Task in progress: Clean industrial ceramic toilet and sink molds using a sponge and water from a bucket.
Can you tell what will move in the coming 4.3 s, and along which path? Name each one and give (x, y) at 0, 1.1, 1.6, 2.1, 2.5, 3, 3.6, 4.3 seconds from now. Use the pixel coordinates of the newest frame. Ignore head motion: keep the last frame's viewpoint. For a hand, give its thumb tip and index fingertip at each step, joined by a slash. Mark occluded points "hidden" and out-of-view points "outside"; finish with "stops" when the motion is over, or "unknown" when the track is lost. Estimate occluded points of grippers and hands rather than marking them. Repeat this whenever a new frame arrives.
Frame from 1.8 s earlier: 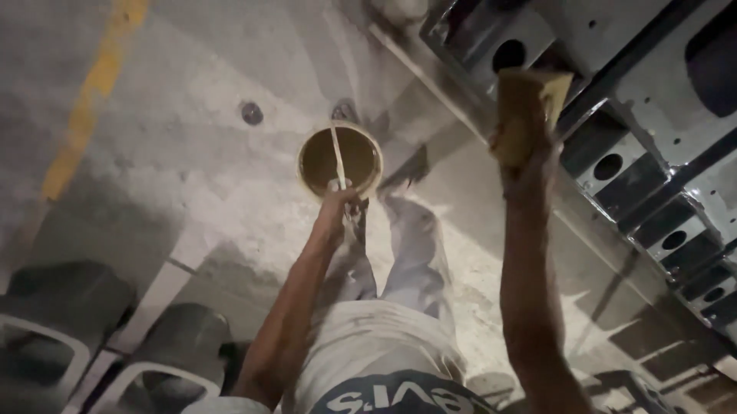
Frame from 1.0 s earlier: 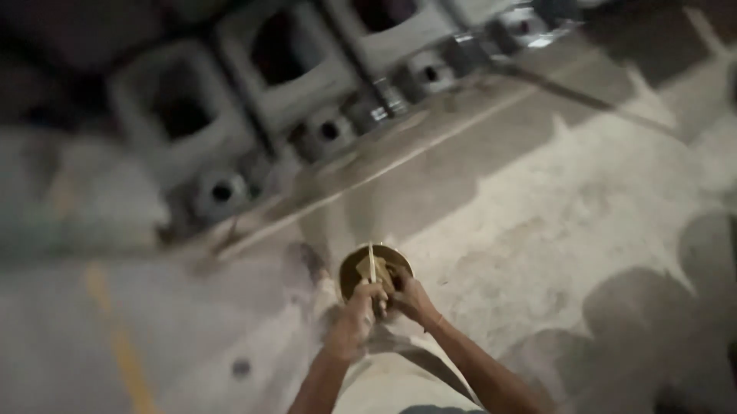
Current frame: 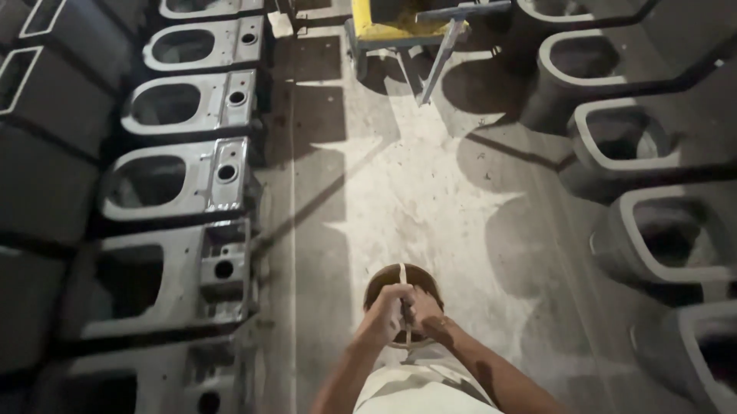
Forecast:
small beige bucket: (403, 299) (306, 11) outside outside outside outside outside outside
yellow sponge: hidden (324, 59) outside outside outside outside outside outside
left hand: (407, 290)/(408, 295) (319, 10)/(322, 14) outside outside outside outside outside outside
right hand: (398, 321)/(400, 299) (336, 63)/(333, 72) outside/(318, 0) outside outside outside outside outside

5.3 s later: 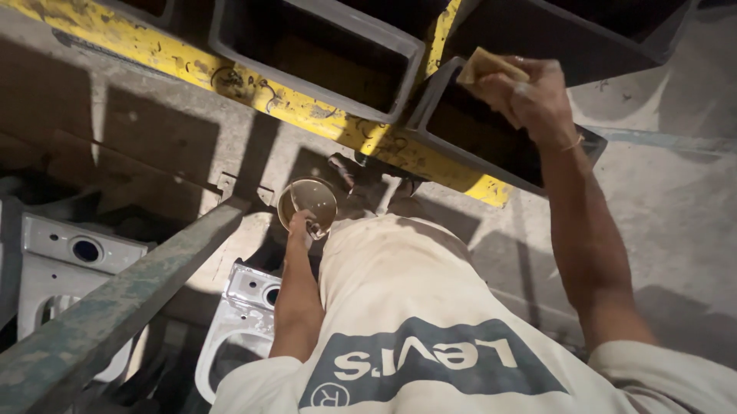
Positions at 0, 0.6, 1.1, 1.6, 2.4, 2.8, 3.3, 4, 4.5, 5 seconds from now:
small beige bucket: (307, 208) (307, 217) (315, 203) (324, 197) (323, 202) (323, 199) (316, 201) (308, 208) (324, 199) (346, 199)
yellow sponge: (489, 71) (551, 61) (613, 120) (661, 161) (611, 213) (587, 219) (521, 179) (568, 176) (619, 150) (530, 79)
left hand: (309, 212)/(310, 214) (310, 220)/(310, 221) (317, 211)/(317, 207) (322, 205)/(322, 202) (324, 210)/(323, 209) (323, 208)/(325, 208) (319, 211)/(319, 213) (313, 214)/(315, 217) (321, 207)/(321, 207) (347, 206)/(349, 210)
right hand: (487, 78)/(488, 65) (546, 67)/(546, 57) (613, 119)/(610, 108) (659, 156)/(656, 147) (614, 206)/(612, 202) (590, 214)/(589, 208) (520, 175)/(515, 166) (609, 176)/(573, 160) (619, 144)/(613, 137) (531, 70)/(531, 70)

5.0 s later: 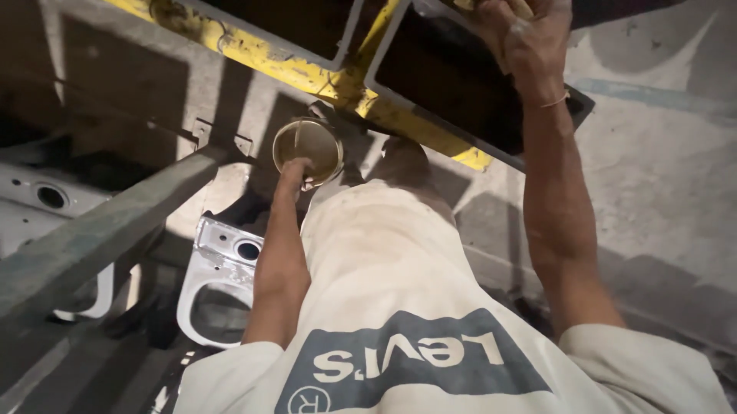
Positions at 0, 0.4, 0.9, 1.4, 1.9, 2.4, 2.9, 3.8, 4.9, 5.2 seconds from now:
small beige bucket: (307, 153) (301, 151) (300, 142) (306, 135) (301, 138) (284, 164) (290, 174) (288, 154) stops
yellow sponge: (489, 12) (519, 21) (620, 113) (615, 161) (627, 173) outside outside outside outside outside
left hand: (308, 160)/(312, 164) (306, 158)/(311, 162) (292, 147)/(300, 151) (298, 142)/(306, 139) (293, 146)/(296, 143) (279, 172)/(279, 175) (283, 181)/(284, 183) (283, 163)/(283, 165) (287, 160)/(288, 162) (289, 163)/(289, 166)
right hand: outside (519, 27)/(515, 10) (616, 107)/(609, 104) (619, 155)/(615, 147) (674, 170)/(631, 150) outside outside outside outside outside

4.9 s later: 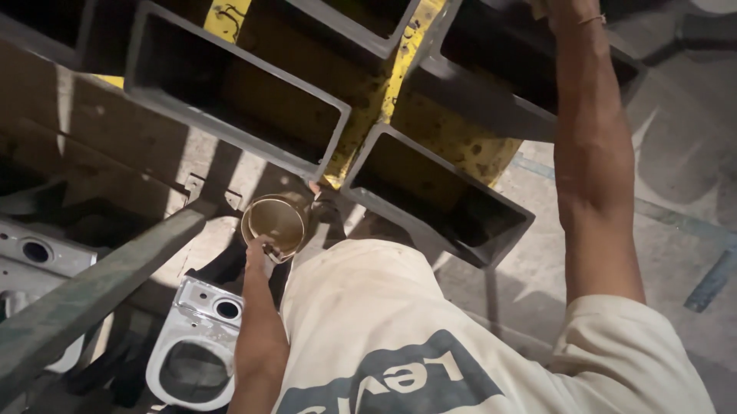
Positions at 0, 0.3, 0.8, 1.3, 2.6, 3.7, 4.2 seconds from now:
small beige bucket: (274, 227) (274, 229) (279, 224) (284, 219) (289, 219) (277, 231) (258, 239)
yellow sponge: (538, 8) (548, 11) (609, 51) (659, 88) (633, 154) (543, 102) (490, 96)
left hand: (268, 237)/(269, 237) (270, 239)/(270, 241) (273, 235)/(274, 232) (276, 230)/(275, 227) (278, 229)/(280, 227) (273, 239)/(274, 238) (257, 245)/(259, 246)
right hand: (608, 79)/(601, 81) (616, 84)/(609, 85) (647, 122)/(639, 121) (669, 155)/(663, 151) (635, 148)/(640, 136) (544, 102)/(539, 96) (503, 87)/(499, 61)

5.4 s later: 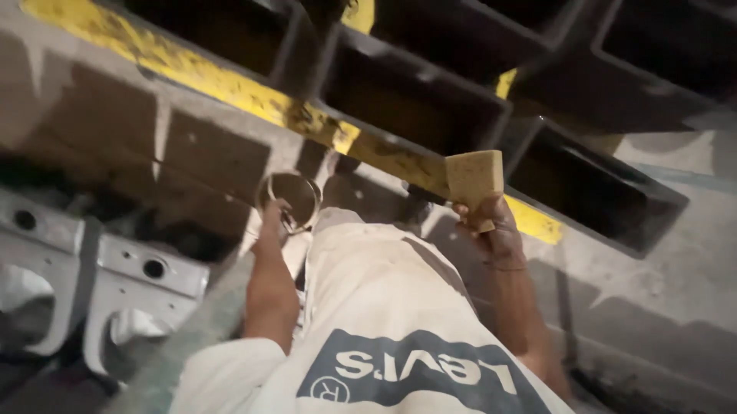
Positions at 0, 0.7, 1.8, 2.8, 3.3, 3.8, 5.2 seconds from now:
small beige bucket: (289, 201) (264, 178) (236, 156) (242, 159) (244, 158) (239, 143) (255, 148)
yellow sponge: (474, 184) (356, 42) (347, 2) (348, 7) (377, 12) (427, 47) (529, 126)
left hand: (284, 200)/(286, 203) (267, 182)/(269, 186) (241, 164)/(249, 167) (243, 167)/(254, 172) (243, 164)/(253, 170) (241, 154)/(251, 156) (254, 165)/(257, 165)
right hand: (488, 205)/(469, 180) (350, 40)/(355, 32) outside (341, 7)/(345, 3) (370, 12)/(374, 8) (421, 44)/(428, 40) (528, 124)/(536, 118)

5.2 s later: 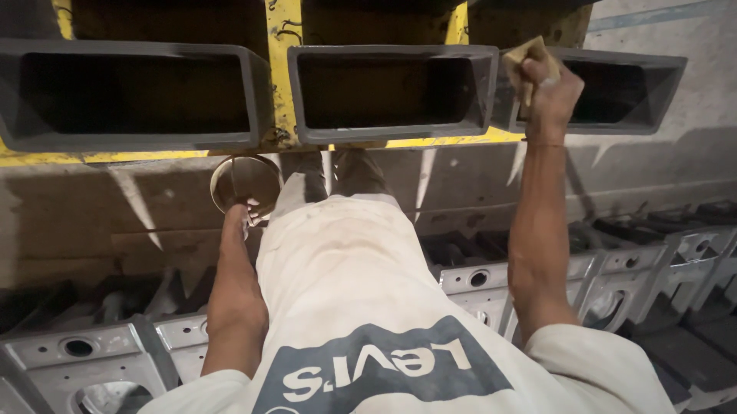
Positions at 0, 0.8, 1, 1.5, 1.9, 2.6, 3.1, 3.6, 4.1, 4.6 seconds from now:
small beige bucket: (245, 185) (248, 187) (249, 187) (251, 195) (251, 207) (255, 212) (259, 205) (270, 195) (280, 196) (274, 191)
yellow sponge: (529, 64) (500, 145) (482, 151) (406, 146) (338, 143) (319, 72) (392, 37) outside outside outside
left hand: (255, 201)/(257, 200) (255, 209)/(260, 201) (255, 208)/(263, 202) (259, 210)/(266, 210) (259, 214)/(268, 215) (265, 217)/(263, 217) (272, 213)/(278, 214) (277, 208)/(281, 210) (291, 210)/(295, 211) (285, 202)/(284, 206)
right hand: (529, 65)/(533, 52) (501, 145)/(504, 130) (483, 148)/(487, 133) (402, 146)/(399, 131) (334, 147)/(328, 132) (317, 75)/(313, 56) (440, 16)/(373, 12) outside outside outside

